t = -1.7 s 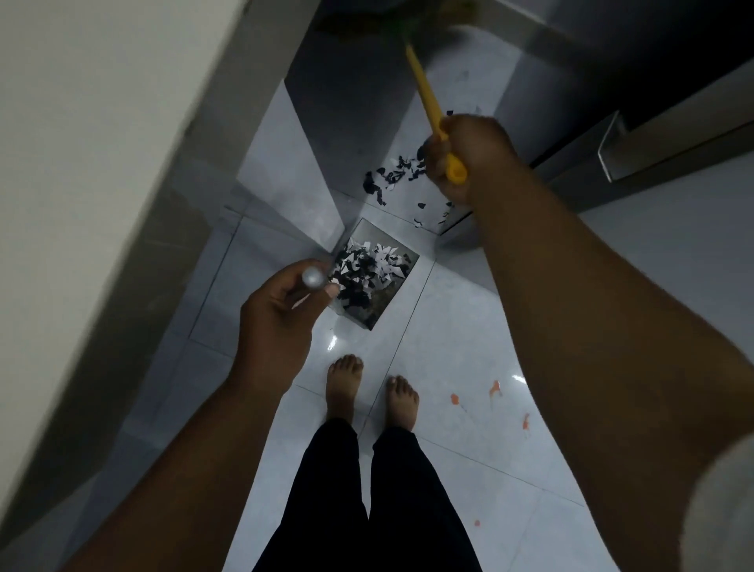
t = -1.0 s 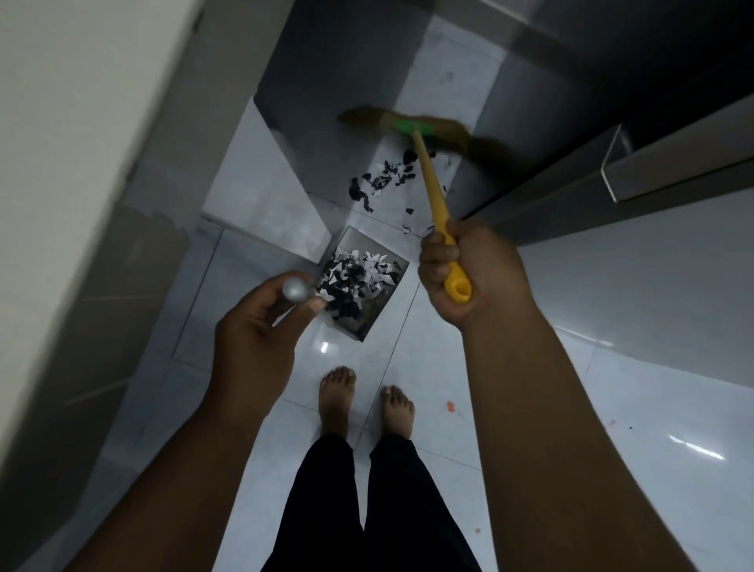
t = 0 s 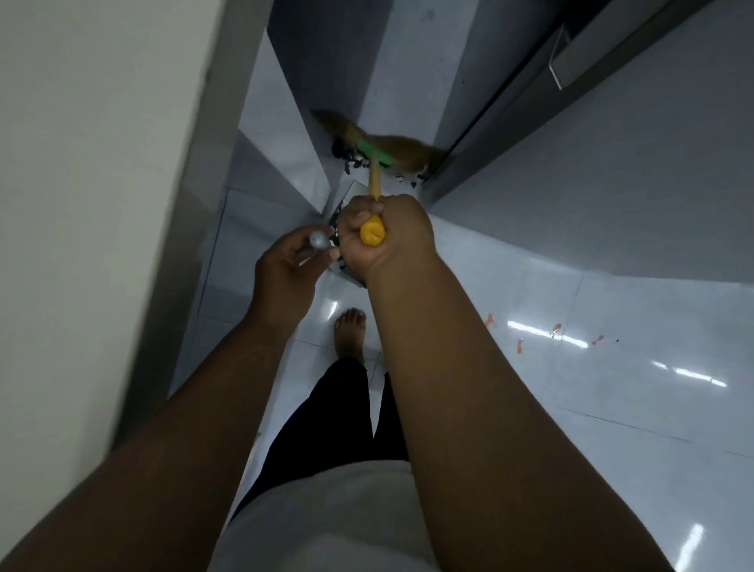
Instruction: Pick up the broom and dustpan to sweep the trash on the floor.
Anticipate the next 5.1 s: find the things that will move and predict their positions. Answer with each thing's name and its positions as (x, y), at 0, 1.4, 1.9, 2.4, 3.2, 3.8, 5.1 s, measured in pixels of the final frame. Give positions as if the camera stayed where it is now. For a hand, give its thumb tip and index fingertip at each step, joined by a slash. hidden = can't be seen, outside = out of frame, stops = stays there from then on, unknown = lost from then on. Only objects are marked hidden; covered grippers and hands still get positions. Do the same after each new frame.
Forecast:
yellow-handled grass broom: (375, 167) (431, 125) (408, 126) (393, 140) (406, 131) (388, 177) (409, 136)
gray long-handled dustpan: (343, 224) (354, 262) (360, 263) (350, 264) (355, 267) stops
left hand: (331, 255)/(328, 238) (307, 287)/(301, 269) (309, 292)/(302, 272) (309, 295)/(302, 276) (310, 299)/(304, 279) stops
right hand: (369, 219)/(377, 207) (410, 203)/(414, 204) (422, 256)/(423, 270) (398, 246)/(399, 254) (418, 260)/(418, 271) (408, 296)/(408, 313) (410, 227)/(408, 235)

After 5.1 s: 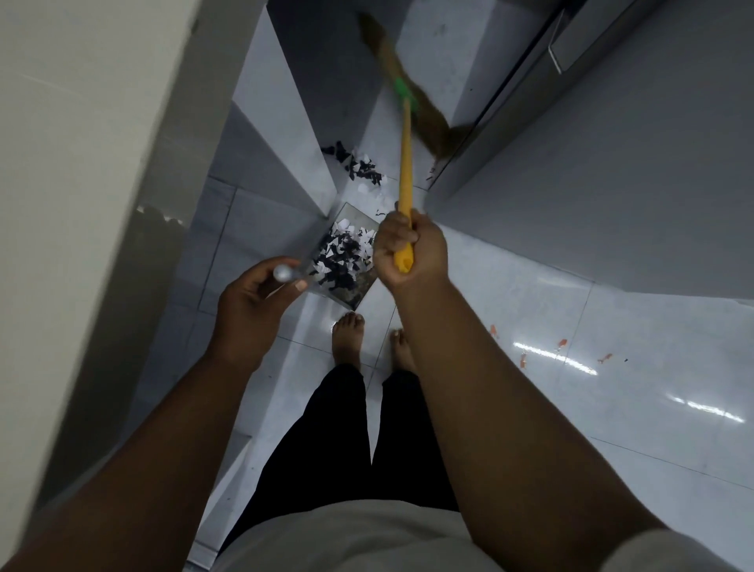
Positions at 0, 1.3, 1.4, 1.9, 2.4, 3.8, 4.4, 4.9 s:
yellow-handled grass broom: (406, 118) (430, 248) (425, 261) (396, 189) (370, 210) (360, 214) (384, 138) (389, 219)
gray long-handled dustpan: (344, 256) (352, 289) (343, 297) (309, 328) (315, 314) (321, 328) (324, 319) (327, 321)
pile of black and white paper scraps: (358, 165) (403, 251) (397, 257) (347, 306) stops
left hand: (301, 286)/(297, 265) (259, 342)/(254, 323) (256, 356)/(253, 335) (227, 381)/(222, 358) (245, 366)/(240, 345) (251, 384)/(248, 364) stops
right hand: (406, 215)/(402, 220) (500, 335)/(502, 349) (501, 351)/(502, 364) (464, 297)/(453, 299) (425, 255)/(419, 261) (388, 329)/(385, 355) (404, 226)/(401, 240) (394, 281)/(393, 285)

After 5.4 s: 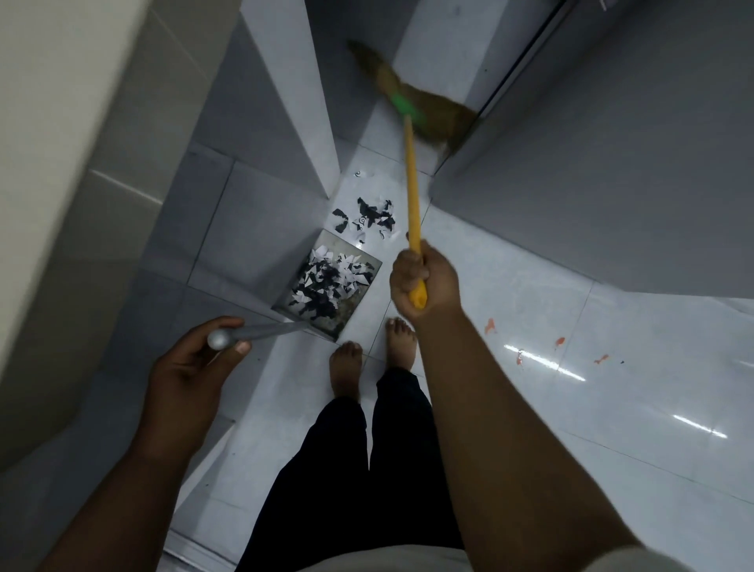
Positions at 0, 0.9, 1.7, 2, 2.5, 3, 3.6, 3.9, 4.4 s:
yellow-handled grass broom: (409, 132) (402, 145) (398, 144) (384, 230) (378, 324) (413, 342) (351, 355) (373, 365) (350, 413)
gray long-handled dustpan: (328, 284) (325, 287) (326, 290) (313, 305) (292, 363) (278, 394) (252, 403) (260, 407) (271, 424)
pile of black and white paper scraps: (370, 217) (370, 217) (370, 217) (370, 217) (322, 366) (343, 352) (300, 357) (313, 354) (292, 402)
left hand: (243, 347)/(240, 325) (249, 351)/(245, 328) (251, 348)/(248, 329) (224, 366)/(222, 345) (194, 416)/(192, 393) (168, 437)/(168, 414) (189, 416)/(186, 400) (176, 432)/(178, 413) (193, 436)/(191, 416)
right hand: (418, 242)/(413, 248) (405, 235)/(405, 243) (416, 215)/(413, 221) (418, 332)/(408, 345) (443, 461)/(439, 480) (469, 448)/(459, 459) (382, 450)/(380, 455) (439, 497)/(428, 500) (420, 538)/(412, 545)

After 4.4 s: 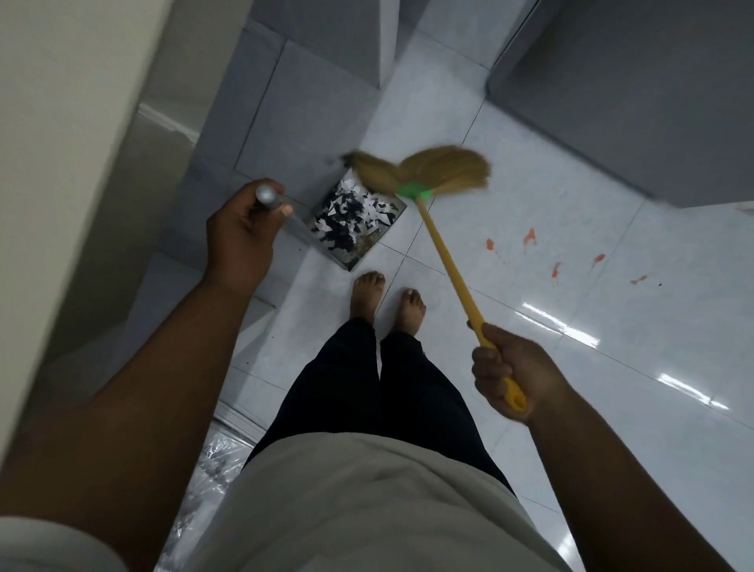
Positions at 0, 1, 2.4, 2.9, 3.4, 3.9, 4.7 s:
yellow-handled grass broom: (425, 216) (444, 254) (364, 302) (343, 319) (417, 390) (464, 434) (408, 517)
gray long-handled dustpan: (352, 216) (339, 263) (291, 387) (310, 410) (341, 458) (382, 519) outside
pile of black and white paper scraps: (372, 198) (345, 248) (302, 347) (315, 371) (338, 409) (378, 473) outside
left hand: (284, 212)/(282, 194) (272, 281)/(266, 268) (252, 421)/(241, 418) (267, 448)/(255, 446) (301, 510)/(286, 503) (348, 557)/(339, 555) outside
right hand: (483, 329)/(476, 334) (559, 373)/(539, 376) (485, 364)/(473, 375) (407, 355)/(408, 362) (572, 444)/(561, 454) (573, 493)/(572, 496) (526, 527)/(519, 535)

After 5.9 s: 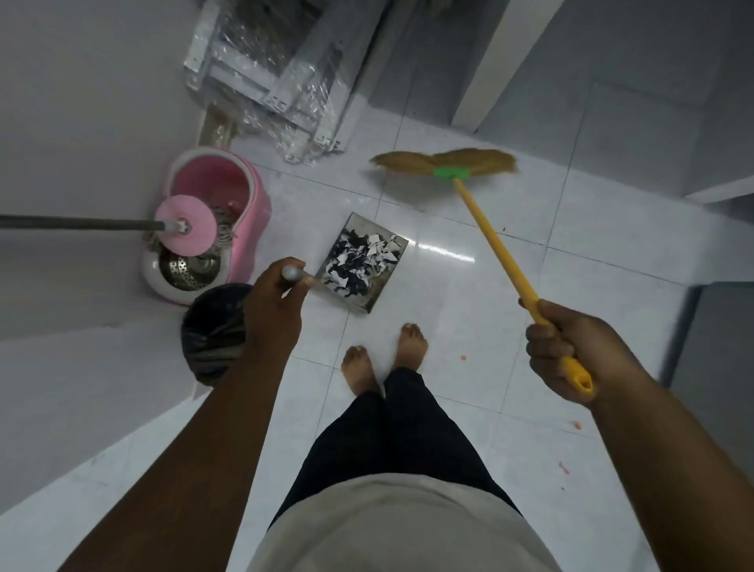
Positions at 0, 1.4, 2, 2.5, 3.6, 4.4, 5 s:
yellow-handled grass broom: (467, 197) (423, 267) (431, 252) (419, 259) outside outside (207, 482)
gray long-handled dustpan: (359, 262) (317, 283) (297, 301) (261, 391) outside outside outside
pile of black and white paper scraps: (362, 259) (319, 279) (299, 296) (263, 382) outside outside outside
left hand: (308, 280)/(305, 272) (286, 292)/(283, 288) (238, 329)/(236, 321) (133, 475)/(118, 459) outside outside outside
right hand: (535, 307)/(526, 310) (530, 396)/(528, 397) (566, 393)/(555, 399) (606, 381)/(592, 399) outside outside (453, 527)/(452, 520)

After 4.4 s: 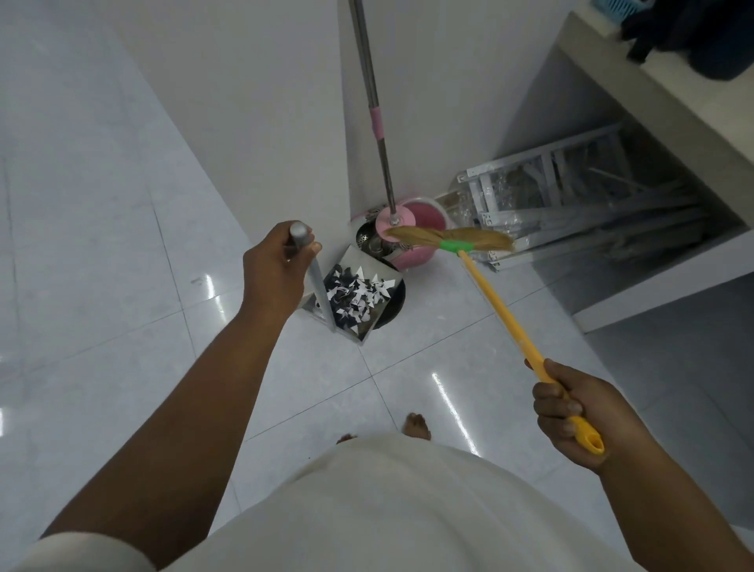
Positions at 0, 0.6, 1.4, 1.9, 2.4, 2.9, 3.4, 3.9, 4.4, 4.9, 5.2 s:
yellow-handled grass broom: (472, 268) (484, 250) (473, 200) (488, 171) (495, 171) (496, 168) (501, 174) (509, 173) (511, 178) stops
gray long-handled dustpan: (351, 294) (370, 296) (374, 257) (414, 239) (416, 238) (421, 231) (422, 240) (423, 230) (428, 230) (425, 236) (417, 242)
pile of black and white paper scraps: (356, 295) (375, 294) (377, 256) (417, 238) (419, 236) (424, 230) (424, 239) (426, 230) (430, 230) (427, 235) (419, 242)
left hand: (314, 247)/(314, 236) (355, 179)/(343, 176) (364, 140)/(353, 141) (365, 145)/(364, 138) (371, 158)/(367, 144) (387, 166)/(381, 152) (383, 165)/(380, 150) (404, 166)/(403, 148) (415, 182)/(415, 166) (381, 182)/(379, 160) (375, 165)/(367, 161)
right hand: (541, 364)/(530, 364) (558, 332)/(554, 336) (557, 257)/(567, 270) (583, 204)/(588, 209) (584, 200)/(587, 204) (588, 197)/(597, 204) (593, 202)/(596, 211) (600, 204)/(604, 211) (605, 208)/(599, 215) (605, 211)/(604, 218) (602, 212)/(611, 220)

